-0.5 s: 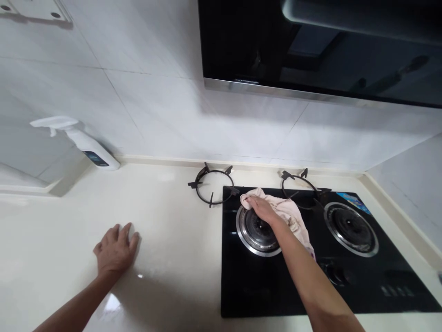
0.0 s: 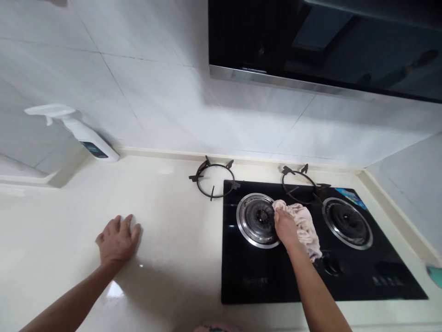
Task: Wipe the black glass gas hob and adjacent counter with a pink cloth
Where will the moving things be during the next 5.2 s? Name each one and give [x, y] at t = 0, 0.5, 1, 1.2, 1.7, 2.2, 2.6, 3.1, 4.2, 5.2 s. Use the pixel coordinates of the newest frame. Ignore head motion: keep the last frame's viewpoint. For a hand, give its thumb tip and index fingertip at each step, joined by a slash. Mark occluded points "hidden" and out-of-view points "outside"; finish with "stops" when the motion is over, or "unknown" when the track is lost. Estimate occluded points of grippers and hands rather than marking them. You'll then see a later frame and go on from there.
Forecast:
pink cloth: [301, 227] [294, 244] [281, 249] [272, 244] [264, 237] [274, 244] [286, 258] [287, 255] [274, 248] [274, 248]
right hand: [272, 213]/[272, 209] [267, 244]/[266, 237] [234, 221]/[237, 217] [239, 207]/[240, 206] [257, 201]/[262, 198] [237, 222]/[237, 218] [264, 251]/[258, 244] [278, 212]/[276, 212] [249, 185]/[246, 181] [243, 181]/[247, 179]

